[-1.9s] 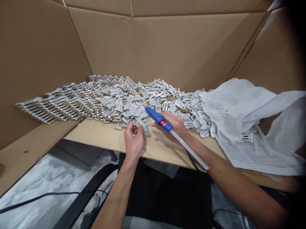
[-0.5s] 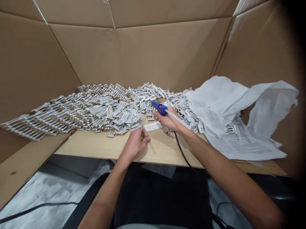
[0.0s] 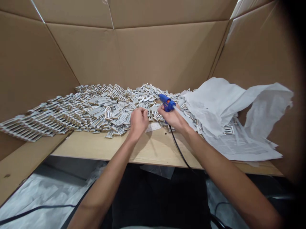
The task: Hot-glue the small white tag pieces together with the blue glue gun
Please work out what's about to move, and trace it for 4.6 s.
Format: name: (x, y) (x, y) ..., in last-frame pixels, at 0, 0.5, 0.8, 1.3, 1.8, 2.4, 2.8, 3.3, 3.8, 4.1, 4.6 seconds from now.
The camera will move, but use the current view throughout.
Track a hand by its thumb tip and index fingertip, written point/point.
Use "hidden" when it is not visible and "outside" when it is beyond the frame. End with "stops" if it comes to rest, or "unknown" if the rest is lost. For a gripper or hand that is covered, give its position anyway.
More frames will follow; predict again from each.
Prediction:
blue hot glue gun: (167, 102) (171, 102) (164, 107) (156, 114) (153, 118) (151, 120) (149, 120) (147, 126) stops
small white arched tag piece: (153, 115) (158, 113) (150, 117) (142, 129) (141, 129) (141, 132) (137, 130) (129, 132) stops
left hand: (149, 111)/(149, 114) (151, 116)/(149, 113) (155, 119)/(152, 118) (148, 128)/(144, 127) (147, 128)/(143, 127) (144, 127)/(143, 130) (136, 126)/(135, 129) (134, 132)/(131, 132) stops
right hand: (159, 110)/(162, 112) (163, 108)/(166, 110) (155, 114)/(157, 116) (150, 124)/(153, 123) (149, 127)/(152, 126) (147, 129)/(152, 125) (141, 125)/(145, 125) (141, 131)/(148, 137) stops

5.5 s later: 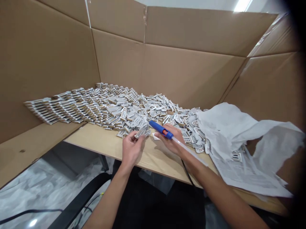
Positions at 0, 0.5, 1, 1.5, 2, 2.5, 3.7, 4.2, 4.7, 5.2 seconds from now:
blue hot glue gun: (161, 130) (160, 133) (160, 133) (159, 134) (157, 136) (178, 121) (176, 119) (179, 117) (182, 116) (165, 125)
small white arched tag piece: (142, 132) (144, 138) (144, 139) (144, 139) (143, 139) (143, 131) hidden hidden hidden hidden
small white arched tag piece: hidden hidden hidden hidden hidden (158, 126) (158, 126) (158, 126) (166, 124) (152, 133)
left hand: (146, 134)/(144, 135) (144, 133)/(141, 138) (143, 134)/(141, 139) (143, 134)/(141, 139) (143, 134)/(139, 141) (139, 126)/(136, 133) (151, 142)/(152, 144) (162, 126)/(162, 127) (157, 126)/(160, 128) (161, 136)/(155, 131)
right hand: (155, 133)/(162, 137) (155, 136)/(161, 145) (154, 137)/(162, 145) (154, 137)/(161, 144) (150, 140)/(160, 144) (170, 121)/(170, 130) (169, 123)/(173, 127) (170, 122)/(172, 123) (176, 119)/(174, 118) (160, 129)/(162, 131)

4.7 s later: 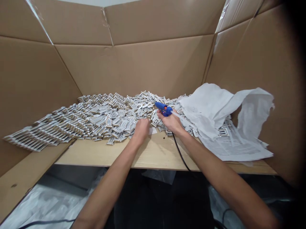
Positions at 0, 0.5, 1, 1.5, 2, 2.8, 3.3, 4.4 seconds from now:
blue hot glue gun: (164, 109) (149, 122) (147, 126) (146, 128) (148, 126) (147, 130) (147, 131) (152, 120)
small white arched tag piece: (154, 120) (143, 133) (142, 135) (142, 136) (139, 135) (137, 136) (137, 135) (137, 133)
left hand: (145, 124)/(148, 126) (146, 134)/(142, 131) (145, 137)/(142, 132) (146, 136)/(143, 133) (137, 132)/(131, 133) (140, 134)/(133, 132) (139, 133)/(134, 132) (138, 132)/(133, 136)
right hand: (158, 114)/(158, 112) (145, 128)/(148, 129) (143, 130)/(146, 132) (143, 132)/(146, 134) (142, 131)/(150, 134) (142, 136)/(147, 139) (142, 136)/(148, 139) (143, 123)/(153, 126)

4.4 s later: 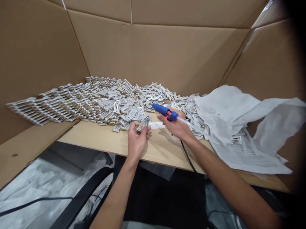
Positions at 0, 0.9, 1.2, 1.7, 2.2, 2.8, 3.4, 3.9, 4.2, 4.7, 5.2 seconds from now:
blue hot glue gun: (166, 113) (161, 120) (161, 120) (160, 120) (160, 118) (174, 106) (177, 103) (179, 103) stops
small white arched tag piece: (144, 124) (145, 129) (145, 129) (146, 130) (146, 129) (129, 106) (127, 95) hidden hidden hidden hidden
left hand: (149, 123)/(142, 126) (145, 124)/(142, 129) (145, 124)/(142, 129) (146, 124)/(142, 129) (146, 124)/(142, 130) (130, 105)/(127, 104) (127, 96)/(128, 95) (140, 112)/(142, 108) (139, 110)/(141, 108) (139, 108)/(138, 107) (152, 116)/(145, 110)
right hand: (157, 115)/(165, 120) (155, 125)/(165, 132) (155, 125)/(164, 131) (154, 125)/(160, 131) (153, 123)/(161, 126) (167, 105)/(168, 114) (171, 101)/(168, 111) (174, 101)/(171, 110) stops

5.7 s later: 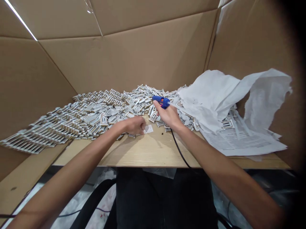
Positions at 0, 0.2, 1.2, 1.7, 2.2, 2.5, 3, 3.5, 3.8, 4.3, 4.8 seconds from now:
blue hot glue gun: (162, 102) (161, 102) (160, 105) (159, 103) (148, 114) (143, 120) (142, 121) (145, 117) (143, 125) stops
small white arched tag piece: hidden hidden (152, 116) (151, 115) (140, 130) (137, 134) (136, 134) (131, 135) stops
left hand: (141, 134)/(143, 131) (141, 133)/(142, 131) (141, 107)/(137, 110) (140, 110)/(140, 111) (145, 134)/(141, 127) (145, 136)/(139, 129) (141, 134)/(137, 130) (131, 130)/(131, 135) (137, 132)/(133, 132) stops
right hand: (154, 101)/(156, 109) (154, 101)/(156, 110) (155, 111)/(155, 112) (152, 109)/(155, 111) (144, 122)/(146, 120) (141, 129)/(143, 127) (139, 129)/(145, 127) (140, 124)/(144, 128) (139, 132)/(149, 137) (140, 132)/(154, 138) (139, 132)/(155, 139)

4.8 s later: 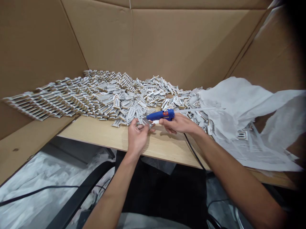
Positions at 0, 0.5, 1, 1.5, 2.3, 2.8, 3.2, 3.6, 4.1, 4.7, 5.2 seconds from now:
blue hot glue gun: (161, 115) (161, 116) (170, 103) (173, 101) (163, 117) (163, 118) (160, 120) (158, 123) (176, 102) (174, 102) (185, 95)
small white arched tag piece: (145, 123) (144, 123) (143, 122) (149, 127) (148, 126) (149, 127) (149, 126) (147, 125) (138, 115) (126, 86) hidden
left hand: (154, 121)/(145, 121) (153, 120)/(144, 123) (151, 120)/(142, 118) (151, 122)/(144, 118) (145, 121)/(140, 120) (146, 122)/(139, 121) (146, 122)/(139, 121) (145, 122)/(138, 121) (139, 109)/(132, 109) (124, 85)/(122, 78) (141, 93)/(141, 93)
right hand: (156, 121)/(170, 132) (157, 122)/(166, 132) (163, 107)/(164, 118) (168, 103)/(166, 115) (158, 124)/(167, 130) (157, 124)/(171, 131) (154, 128)/(160, 130) (152, 131)/(161, 131) (169, 103)/(176, 111) (167, 103)/(175, 111) (179, 92)/(177, 105)

